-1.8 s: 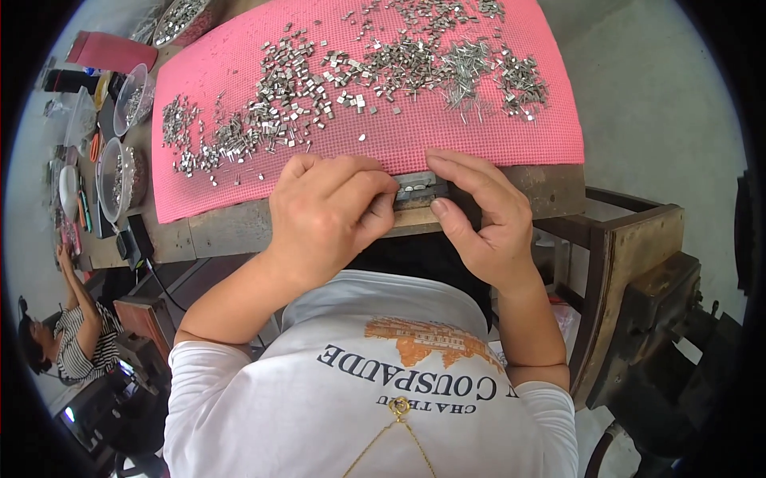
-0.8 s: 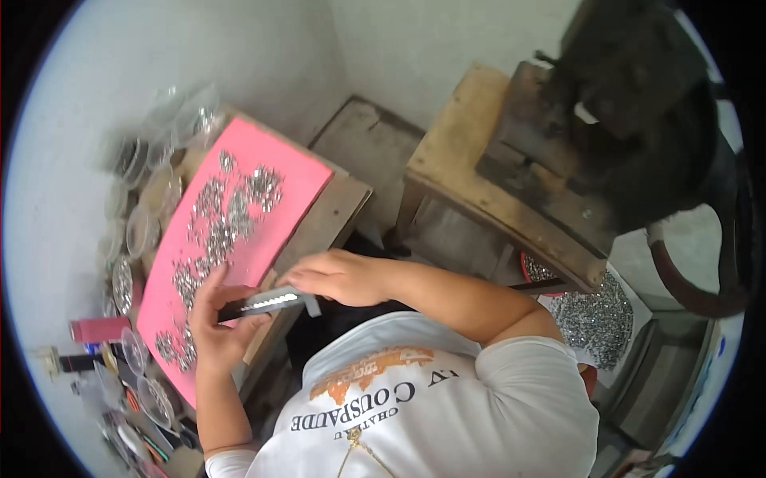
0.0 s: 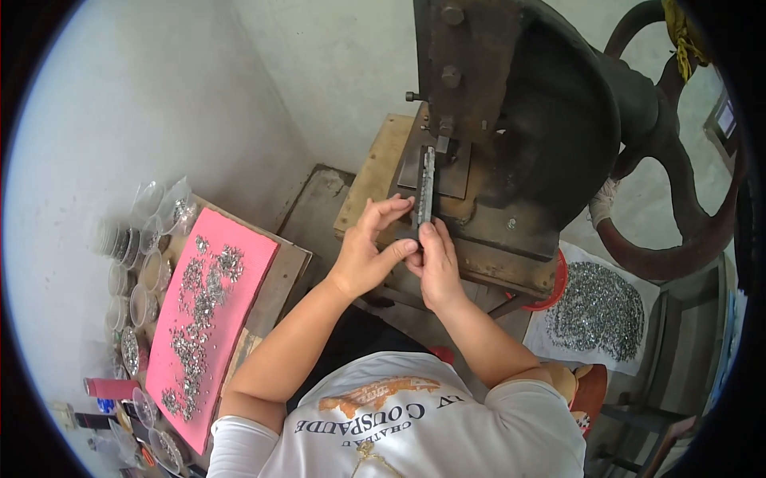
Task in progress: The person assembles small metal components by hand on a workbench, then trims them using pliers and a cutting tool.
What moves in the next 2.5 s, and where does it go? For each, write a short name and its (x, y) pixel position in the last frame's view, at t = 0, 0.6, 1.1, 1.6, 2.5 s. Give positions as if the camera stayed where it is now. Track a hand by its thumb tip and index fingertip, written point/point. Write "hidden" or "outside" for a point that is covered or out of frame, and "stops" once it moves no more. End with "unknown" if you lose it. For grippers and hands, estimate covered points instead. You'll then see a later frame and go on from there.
long dark metal jig: (425, 189) (418, 184) (422, 181) (437, 158) (391, 165)
left hand: (414, 249)/(405, 204) (407, 232)/(408, 211) (415, 232)/(399, 205) (424, 180)/(412, 160) (418, 195)/(401, 130)

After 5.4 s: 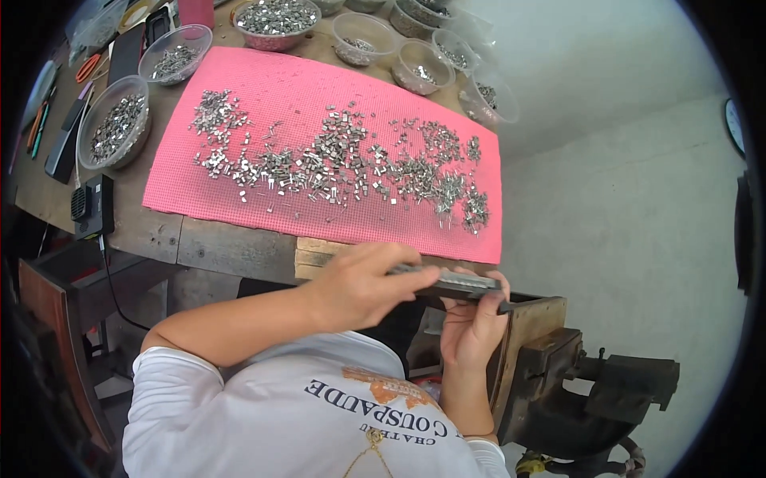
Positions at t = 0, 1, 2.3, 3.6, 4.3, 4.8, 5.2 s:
long dark metal jig: (452, 284) (337, 254) (387, 257) (347, 256) stops
silver watch band: hidden hidden hidden (408, 231) (412, 245) (401, 249) (413, 272)
left hand: (405, 297)/(438, 275) (255, 233)/(262, 208) (374, 256)/(413, 228) (357, 231)/(370, 179) (383, 252)/(389, 208) (374, 255)/(375, 201) (409, 280)/(431, 227)
right hand: (493, 294)/(482, 272) (429, 260)/(439, 269) (415, 261)/(421, 249) (431, 245)/(432, 231) (443, 262)/(444, 249) (429, 270)/(434, 258) (406, 290)/(414, 261)

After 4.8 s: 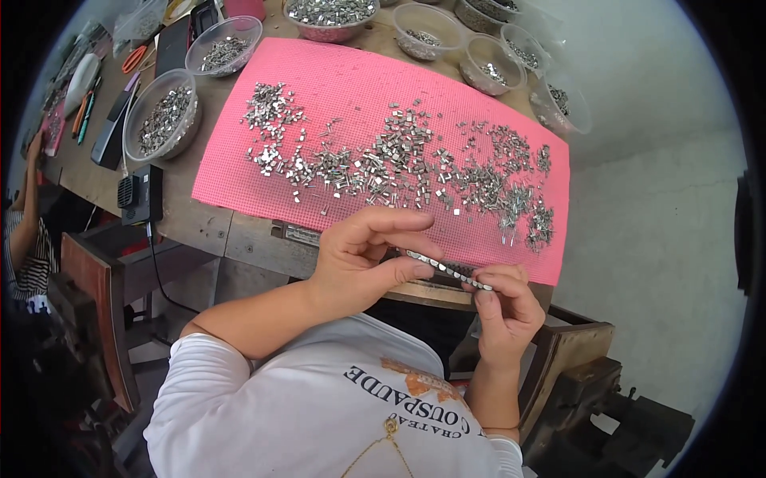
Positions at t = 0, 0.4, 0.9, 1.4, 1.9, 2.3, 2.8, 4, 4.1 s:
silver watch band: (445, 269) (455, 293) (471, 280) (441, 281) (444, 284) (440, 287) (422, 264) hidden hidden
orange-handled cutting pliers: (79, 115) (79, 115) (79, 115) (79, 115) (83, 100) (82, 119) hidden (495, 300) (500, 299)
left hand: (416, 273)/(422, 219) (448, 303)/(478, 254) (78, 97)/(76, 90) (87, 126)/(81, 123) (93, 117)/(97, 112) (86, 125)/(87, 121) unknown
right hand: (473, 291)/(479, 280) (446, 307)/(459, 279) (459, 276)/(456, 268) (444, 280)/(440, 271) (444, 282)/(442, 272) (438, 289)/(437, 276) (429, 273)/(425, 251) (463, 319)/(471, 266) (476, 321)/(485, 274)

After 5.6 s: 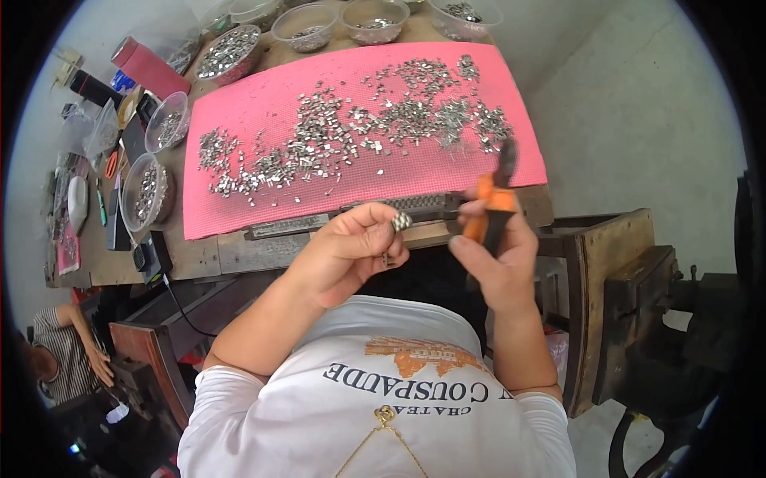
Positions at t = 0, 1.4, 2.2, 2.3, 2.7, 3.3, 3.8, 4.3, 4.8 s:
silver watch band: (400, 225) (379, 214) (388, 214) (389, 219) (391, 211) (386, 207) (397, 214) (392, 222) (398, 225)
orange-handled cutting pliers: (494, 201) (446, 230) (433, 231) (431, 228) (451, 220) (450, 232) (437, 235) (433, 242) (438, 250)
left hand: (388, 230)/(397, 218) (358, 204)/(372, 204) (366, 216)/(390, 205) (367, 211)/(391, 203) (369, 201)/(387, 201) (369, 201)/(384, 192) (378, 219)/(390, 205) (378, 229)/(390, 210) (380, 236)/(388, 226)
right hand: (455, 247)/(465, 212) (453, 268)/(442, 231) (426, 260)/(436, 247) (431, 244)/(454, 226) (451, 260)/(444, 227) (460, 282)/(443, 241) (446, 283)/(430, 233) (441, 285)/(429, 237) (434, 282)/(426, 242)

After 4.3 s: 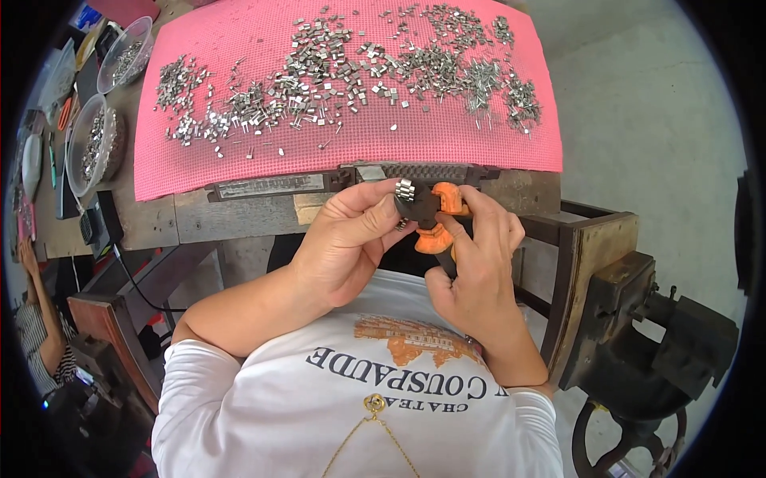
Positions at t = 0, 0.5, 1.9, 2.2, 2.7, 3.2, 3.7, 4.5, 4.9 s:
silver watch band: (405, 197) (414, 202) (425, 245) (433, 276) (410, 241) (406, 236) (415, 289) (398, 243) (407, 297)
orange-handled cutting pliers: (440, 220) (443, 229) (456, 266) (473, 293) (448, 265) (438, 261) (458, 303) (436, 267) (459, 305)
left hand: (387, 204)/(403, 180) (391, 214)/(401, 202) (413, 275)/(402, 276) (412, 311)/(412, 308) (397, 265)/(400, 272) (397, 259)/(397, 264) (394, 313)/(387, 311) (380, 264)/(392, 273) (381, 309)/(376, 306)
right hand: (443, 268)/(438, 215) (433, 263)/(434, 219) (451, 298)/(439, 271) (486, 325)/(469, 289) (457, 312)/(432, 267) (439, 305)/(419, 259) (475, 328)/(461, 298) (439, 300)/(416, 264) (476, 317)/(460, 284)

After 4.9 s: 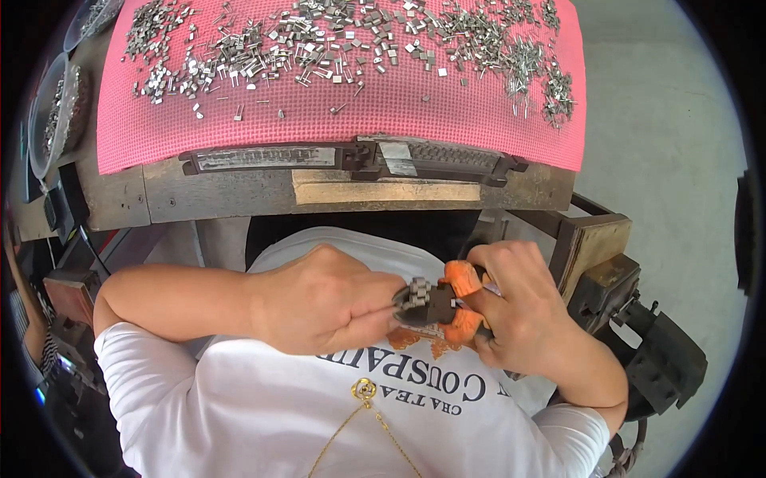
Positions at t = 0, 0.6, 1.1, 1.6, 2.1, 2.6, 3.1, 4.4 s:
silver watch band: (414, 295) (416, 225) (412, 307) (425, 221) (311, 124) (224, 92) (164, 75) (164, 75)
orange-handled cutting pliers: (462, 302) (451, 252) (480, 303) (473, 247) (471, 214) (378, 108) (349, 89) (333, 34)
short silver link segment: hidden hidden (436, 303) (434, 195) (377, 141) (312, 88) (267, 82) (265, 125)
left hand: (389, 311)/(382, 306) (409, 250)/(402, 269) (400, 308)/(375, 319) (412, 232)/(434, 249) (313, 137)/(349, 154) (207, 77)/(211, 34) (222, 82)/(239, 55) (224, 120)/(252, 110)
right hand: (476, 314)/(468, 283) (450, 297)/(430, 257) (497, 320)/(479, 280) (474, 306)/(435, 268) (479, 278)/(428, 236) (413, 166)/(388, 115) (385, 112)/(385, 87) (302, 115)/(278, 63)

